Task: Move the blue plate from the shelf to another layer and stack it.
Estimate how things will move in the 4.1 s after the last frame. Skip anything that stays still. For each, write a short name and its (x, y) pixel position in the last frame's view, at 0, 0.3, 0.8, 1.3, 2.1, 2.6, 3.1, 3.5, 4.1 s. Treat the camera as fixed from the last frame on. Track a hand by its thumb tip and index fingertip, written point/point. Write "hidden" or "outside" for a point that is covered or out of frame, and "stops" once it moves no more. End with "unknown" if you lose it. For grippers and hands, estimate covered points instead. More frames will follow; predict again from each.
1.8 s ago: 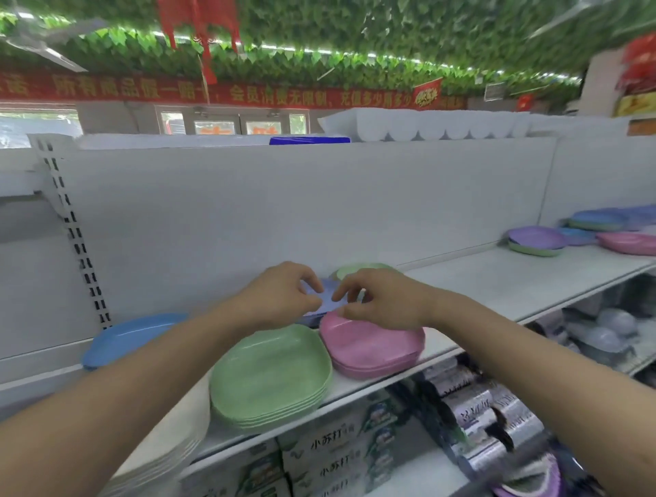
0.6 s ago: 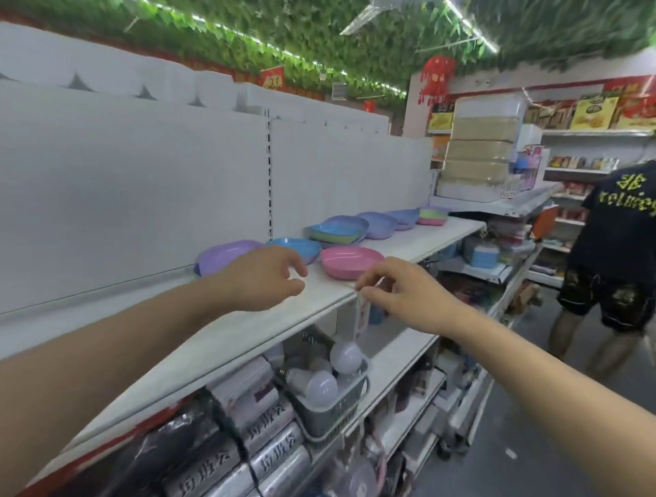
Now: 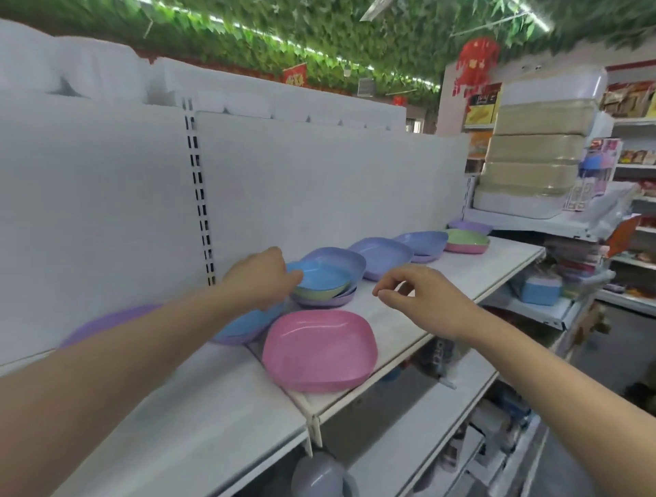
bright blue plastic plate: (320, 277) (317, 274) (312, 270) (296, 256) (148, 299) (172, 279) (104, 345) outside hidden
bright blue plastic plate: (246, 323) (246, 323) (246, 323) (246, 323) (216, 313) (238, 312) (268, 295) (308, 438) hidden
left hand: (295, 273)/(283, 275) (281, 282)/(276, 279) (274, 262)/(269, 270) (256, 254)/(268, 238) (107, 304)/(129, 297) (164, 294)/(158, 263) (48, 377)/(84, 351) outside unknown
right hand: (381, 290)/(377, 295) (381, 266)/(382, 273) (366, 260)/(366, 265) (339, 251)/(337, 256) (236, 323)/(260, 319) (265, 314)/(273, 314) (296, 303)/(323, 305) (384, 464)/(351, 450) unknown

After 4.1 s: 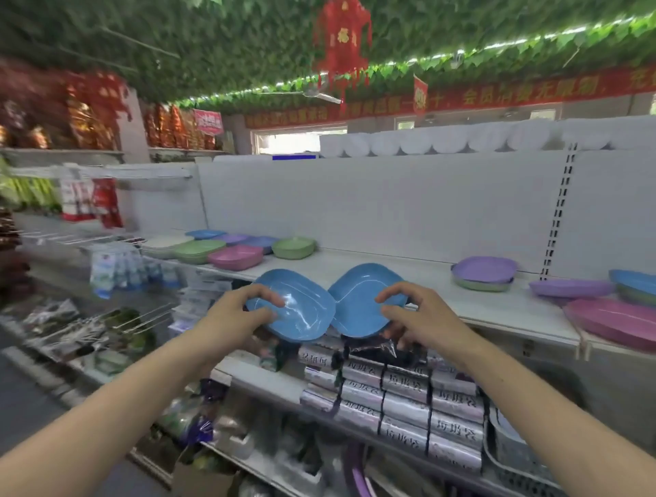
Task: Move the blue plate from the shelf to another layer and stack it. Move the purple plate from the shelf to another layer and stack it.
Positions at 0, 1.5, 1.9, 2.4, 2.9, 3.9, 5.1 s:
bright blue plastic plate: (293, 304) (129, 213) (134, 207) (143, 210) (156, 216) hidden hidden
bright blue plastic plate: (365, 299) (195, 222) (196, 227) (192, 238) hidden hidden hidden
left hand: (273, 316)/(281, 309) (137, 223)/(141, 219) (156, 219)/(161, 215) (182, 223)/(184, 218) (189, 232)/(192, 236) (264, 259)/(275, 256) (631, 327)/(655, 321)
right hand: (383, 308)/(379, 303) (198, 224)/(200, 221) (191, 227)/(204, 222) (192, 235)/(209, 240) (198, 235)/(212, 235) (272, 272)/(275, 269) outside

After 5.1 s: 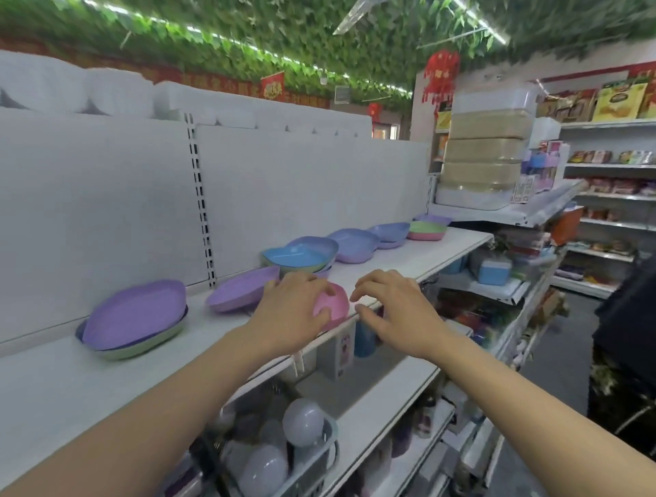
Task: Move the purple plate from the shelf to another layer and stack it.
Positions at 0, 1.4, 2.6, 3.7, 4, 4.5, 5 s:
periwinkle plastic plate: (353, 243) (349, 238) (364, 232) hidden hidden hidden hidden
periwinkle plastic plate: (388, 232) (390, 229) (405, 228) hidden hidden hidden hidden
left hand: (328, 307)/(335, 292) (371, 241)/(372, 248) (382, 236)/(381, 231) unknown
right hand: (358, 304)/(353, 301) (397, 237)/(400, 237) (420, 232)/(411, 230) unknown

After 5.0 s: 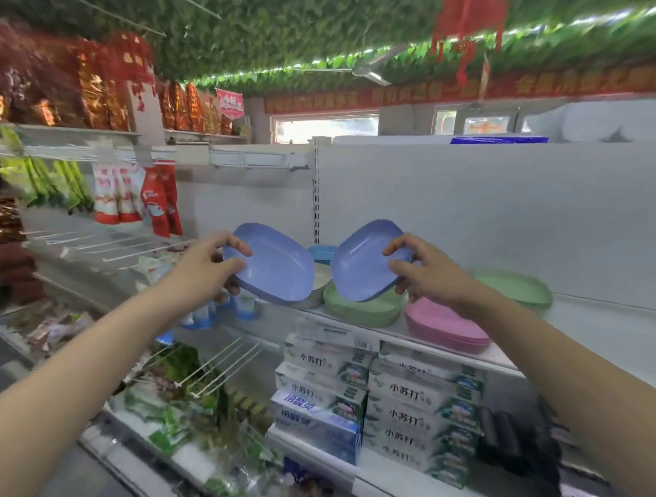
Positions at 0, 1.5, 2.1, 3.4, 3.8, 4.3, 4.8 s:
periwinkle plastic plate: (271, 263) (360, 224) (401, 235) (436, 277) (437, 277) (421, 266) (421, 266)
periwinkle plastic plate: (369, 260) (402, 244) (433, 263) hidden hidden hidden hidden
left hand: (243, 259)/(250, 255) (331, 213)/(337, 211) (376, 222)/(381, 220) (413, 276)/(399, 271) (414, 265)/(414, 252) (472, 285)/(488, 283) outside
right hand: (392, 260)/(386, 256) (414, 248)/(417, 243) (446, 263)/(457, 254) (455, 285)/(464, 266) (450, 276)/(456, 265) (499, 299)/(503, 293) outside

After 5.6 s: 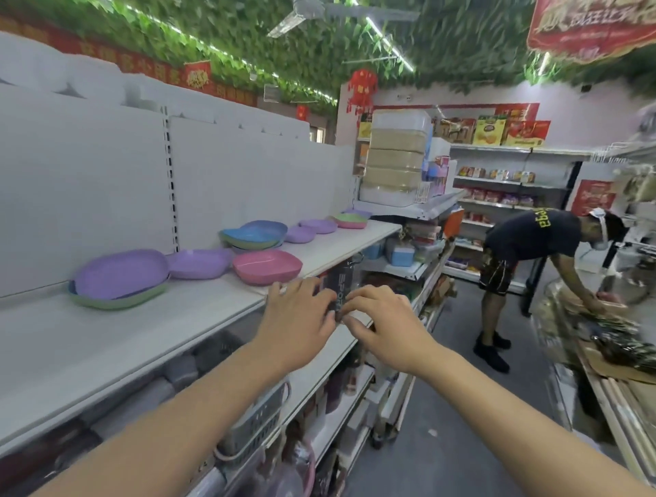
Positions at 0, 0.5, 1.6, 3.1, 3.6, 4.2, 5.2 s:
purple plastic plate: (298, 235) (298, 235) (308, 227) (438, 369) hidden hidden hidden
purple plastic plate: (319, 225) (319, 225) (323, 222) (375, 339) hidden hidden hidden
left hand: (332, 309)/(333, 295) (349, 247)/(349, 238) (297, 236)/(296, 234) (463, 404)/(455, 385) unknown
right hand: (347, 316)/(340, 314) (362, 250)/(358, 250) (327, 226)/(323, 230) (379, 313)/(382, 313) outside unknown

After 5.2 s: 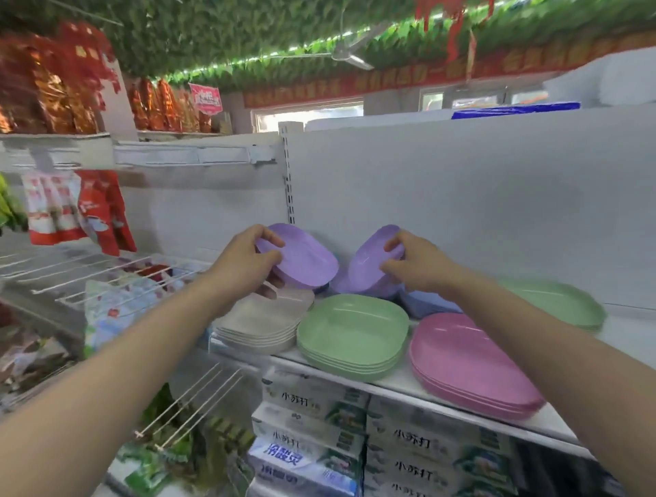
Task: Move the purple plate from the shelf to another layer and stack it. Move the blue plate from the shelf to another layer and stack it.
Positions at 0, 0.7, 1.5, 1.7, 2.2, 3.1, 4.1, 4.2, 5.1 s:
purple plastic plate: (299, 256) (351, 252) (378, 282) (375, 281) (353, 274) stops
purple plastic plate: (374, 260) (364, 278) hidden hidden hidden hidden hidden hidden hidden
left hand: (276, 257)/(280, 248) (330, 247)/(328, 229) (353, 295)/(351, 277) (351, 293)/(351, 274) (415, 300)/(431, 292) unknown
right hand: (388, 267)/(389, 251) (367, 286)/(388, 265) (385, 289)/(389, 273) (382, 286)/(385, 274) (447, 312)/(441, 298) unknown

